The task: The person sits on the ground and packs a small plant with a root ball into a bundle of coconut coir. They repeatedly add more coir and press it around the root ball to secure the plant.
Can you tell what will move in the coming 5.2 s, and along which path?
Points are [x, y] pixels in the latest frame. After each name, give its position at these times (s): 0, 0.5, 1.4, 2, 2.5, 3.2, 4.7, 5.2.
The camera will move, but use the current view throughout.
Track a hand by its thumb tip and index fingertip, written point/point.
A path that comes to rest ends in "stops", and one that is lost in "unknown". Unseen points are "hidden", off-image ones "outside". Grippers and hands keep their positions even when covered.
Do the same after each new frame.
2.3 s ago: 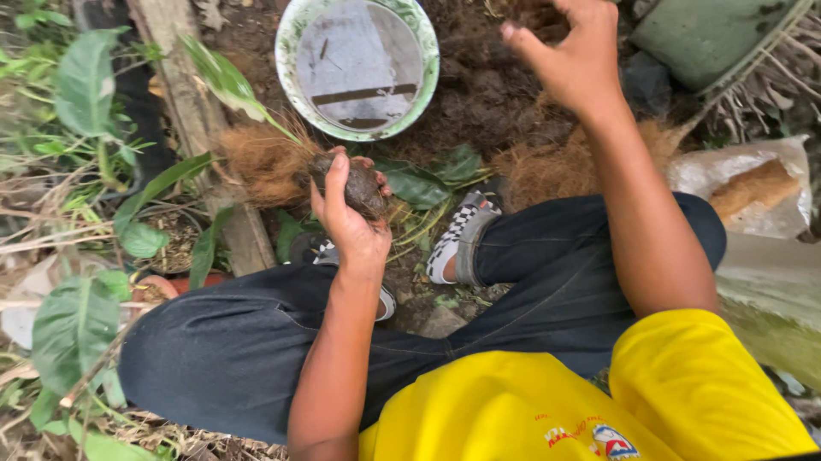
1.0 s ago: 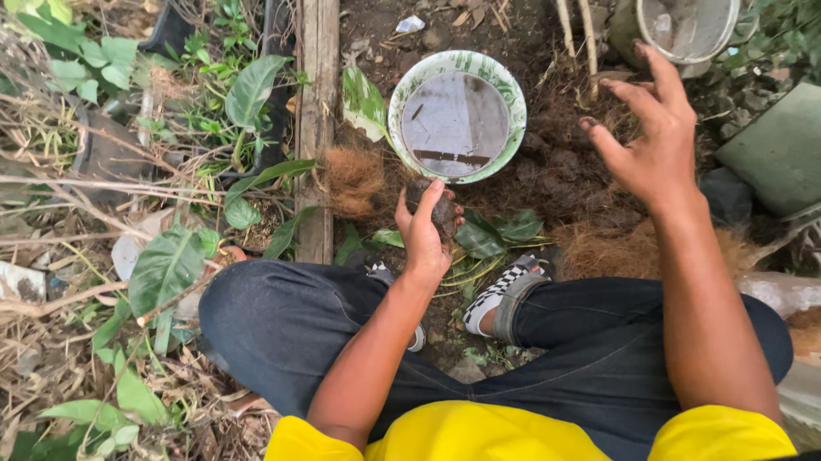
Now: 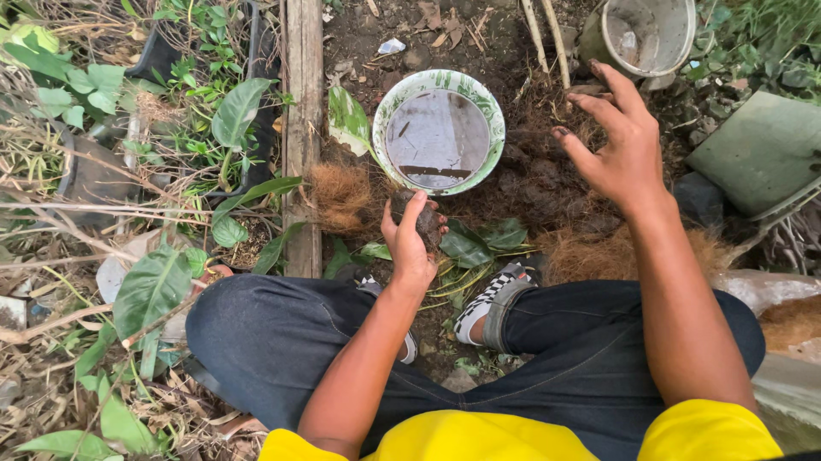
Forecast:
right hand: [562, 131]/[576, 103] [565, 132]/[576, 104] [563, 131]/[574, 103] [560, 134]/[571, 103] [571, 112]/[589, 87] [531, 179]/[541, 161] [544, 164]/[558, 164] [550, 154]/[571, 151]

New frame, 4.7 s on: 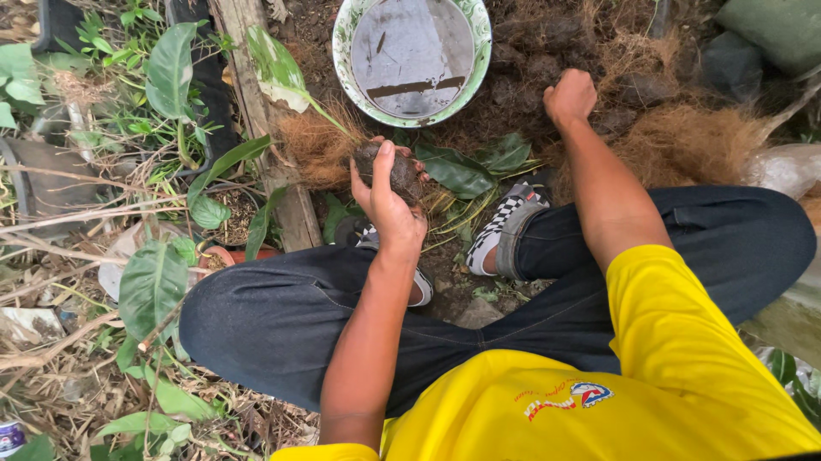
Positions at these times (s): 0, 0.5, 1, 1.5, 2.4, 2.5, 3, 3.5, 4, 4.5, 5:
small variegated plant with root ball: [394, 172] [398, 174] [411, 168] [411, 162] [417, 164] [416, 164] [413, 162] [406, 182] [407, 174] [422, 180] [397, 169]
left hand: [384, 146]/[378, 139] [391, 149]/[384, 142] [373, 155]/[412, 147] [377, 154]/[408, 143] [382, 162]/[413, 142] [382, 163]/[411, 141] [378, 162]/[415, 143] [393, 160]/[398, 152] [362, 164]/[404, 147] [386, 157]/[409, 143] [354, 158]/[392, 143]
right hand: [542, 79]/[558, 76] [547, 65]/[572, 56] [522, 71]/[511, 49] [448, 206]/[431, 193] [435, 203]/[432, 111] [436, 202]/[432, 110] [433, 198]/[440, 93] [452, 142]/[466, 64] [446, 214]/[412, 149] [456, 212]/[408, 167] unknown

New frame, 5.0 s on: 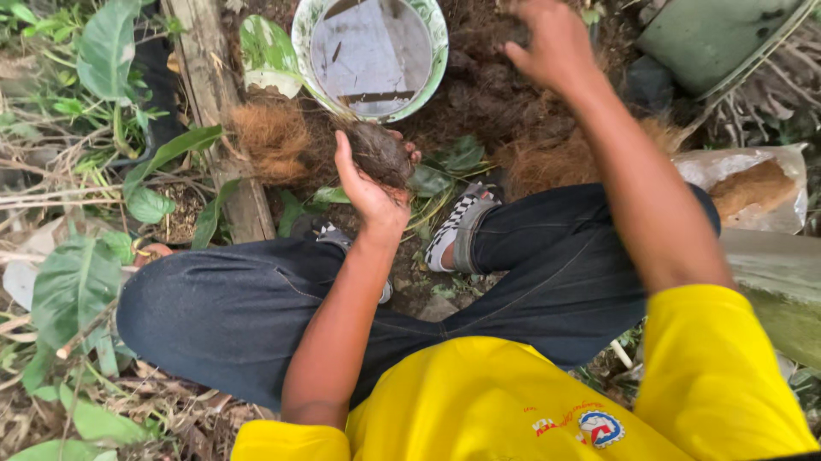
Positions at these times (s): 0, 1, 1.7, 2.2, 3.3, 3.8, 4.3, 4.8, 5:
left hand: [335, 139]/[374, 126] [343, 141]/[377, 124] [348, 140]/[379, 123] [351, 142]/[385, 135] [344, 152]/[376, 132] [334, 159]/[367, 134] [331, 168]/[361, 135] stops

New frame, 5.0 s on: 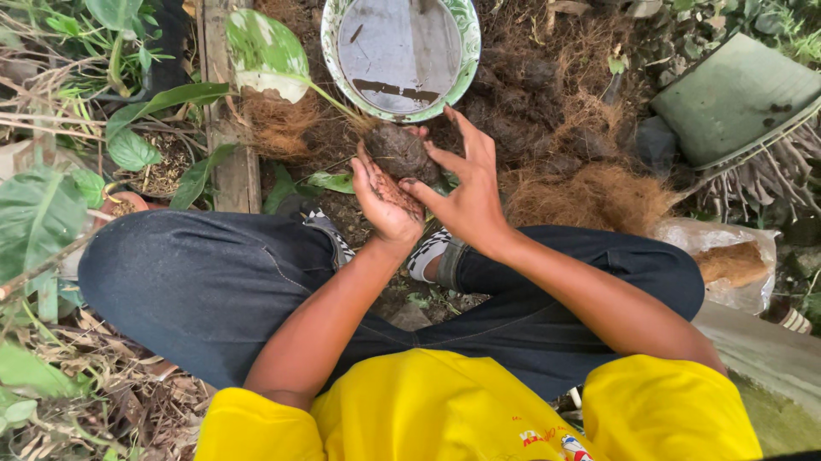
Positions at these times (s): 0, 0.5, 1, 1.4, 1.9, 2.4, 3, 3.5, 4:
small variegated plant with root ball: [399, 152] [392, 150] [396, 148] [398, 143] [415, 131] [385, 146] [384, 148] [391, 151] [396, 154]
left hand: [350, 157]/[383, 124] [338, 148]/[382, 120] [339, 148]/[379, 117] [351, 150]/[382, 118] [366, 154]/[383, 101] [345, 125]/[384, 114] [349, 130]/[389, 118] [359, 128]/[384, 118] [362, 129]/[385, 120]
right hand: [410, 188]/[426, 145] [421, 177]/[422, 143] [439, 148]/[441, 123] [411, 181]/[428, 142] [424, 175]/[434, 135] [417, 197]/[426, 138] [412, 216]/[414, 148] [444, 181]/[447, 130] [443, 178]/[443, 133]

